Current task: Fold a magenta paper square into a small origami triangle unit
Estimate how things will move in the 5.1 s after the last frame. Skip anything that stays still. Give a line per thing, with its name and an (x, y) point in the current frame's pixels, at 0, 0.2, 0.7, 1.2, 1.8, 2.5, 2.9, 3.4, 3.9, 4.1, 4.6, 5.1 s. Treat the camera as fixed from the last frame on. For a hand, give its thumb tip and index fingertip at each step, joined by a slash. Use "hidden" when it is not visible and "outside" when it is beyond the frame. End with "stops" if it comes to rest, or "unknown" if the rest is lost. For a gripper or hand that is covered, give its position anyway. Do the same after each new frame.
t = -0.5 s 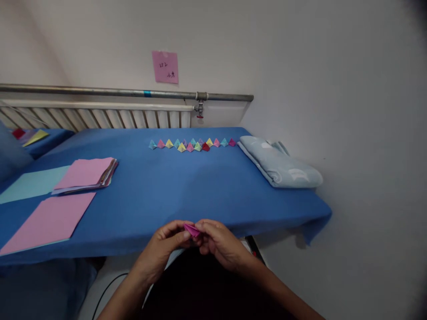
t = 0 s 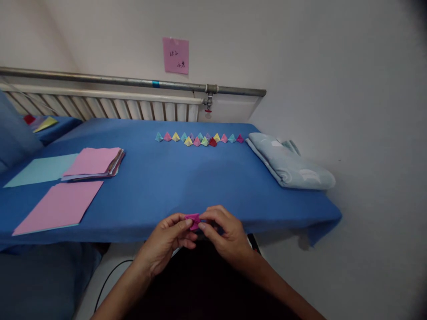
magenta folded origami paper: (193, 221) (194, 220) (195, 225) (192, 216) (189, 210) (186, 214) stops
left hand: (194, 220)/(194, 221) (196, 221)/(195, 221) (193, 219)/(196, 219) (186, 209)/(188, 214) (176, 202)/(180, 206) (181, 208)/(181, 212) (181, 209)/(181, 212) (179, 212)/(180, 210) (183, 209)/(183, 207) stops
right hand: (202, 223)/(197, 222) (202, 222)/(194, 221) (200, 221)/(193, 223) (200, 212)/(197, 218) (204, 209)/(199, 214) (199, 215)/(196, 220) (200, 214)/(197, 220) (201, 213)/(200, 221) (199, 218)/(191, 216) (197, 217)/(189, 215) (193, 219)/(192, 219) (194, 211)/(189, 216)

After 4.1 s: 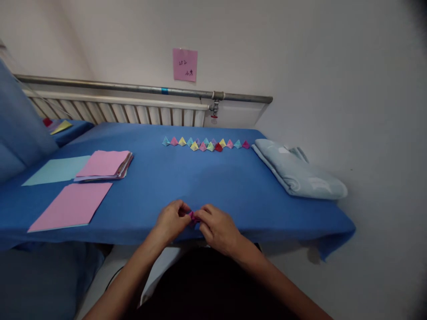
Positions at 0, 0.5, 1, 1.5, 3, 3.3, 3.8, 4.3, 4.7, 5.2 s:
right hand: (203, 222)/(194, 220) (199, 224)/(198, 224) (200, 216)/(195, 221) (200, 217)/(192, 219) (199, 212)/(194, 214) (197, 208)/(195, 214) (198, 206)/(194, 208) (202, 222)/(193, 218) (203, 220)/(200, 223) (201, 220)/(198, 223)

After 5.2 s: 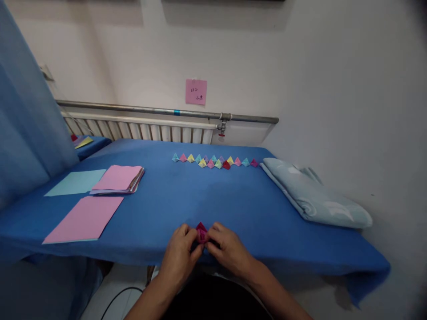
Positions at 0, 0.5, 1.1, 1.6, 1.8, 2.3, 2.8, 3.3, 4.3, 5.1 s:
left hand: (198, 243)/(199, 242) (198, 241)/(199, 242) (193, 232)/(194, 230) (194, 226)/(198, 228) (194, 226)/(198, 229) (195, 226)/(199, 229) (195, 228)/(195, 227) (197, 231)/(195, 238) (195, 231)/(194, 237) (194, 229)/(195, 229)
right hand: (209, 242)/(206, 246) (209, 241)/(206, 245) (212, 232)/(208, 230) (207, 226)/(200, 229) (205, 225)/(201, 227) (206, 227)/(200, 228) (203, 228)/(201, 229) (202, 228)/(200, 228) (202, 228)/(201, 226) (201, 230)/(202, 226)

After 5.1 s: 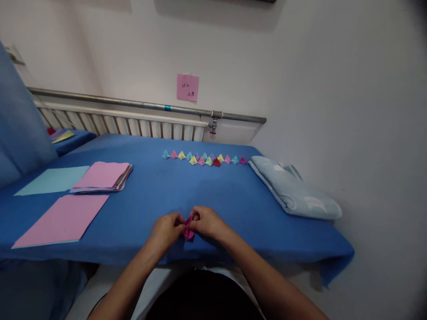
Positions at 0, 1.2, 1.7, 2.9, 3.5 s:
left hand: (183, 226)/(185, 226) (183, 240)/(186, 238) (179, 228)/(179, 227) (178, 220)/(184, 215) (174, 217)/(176, 222)
right hand: (190, 227)/(191, 222) (194, 240)/(189, 240) (197, 226)/(194, 226) (207, 232)/(202, 236) (211, 231)/(207, 234)

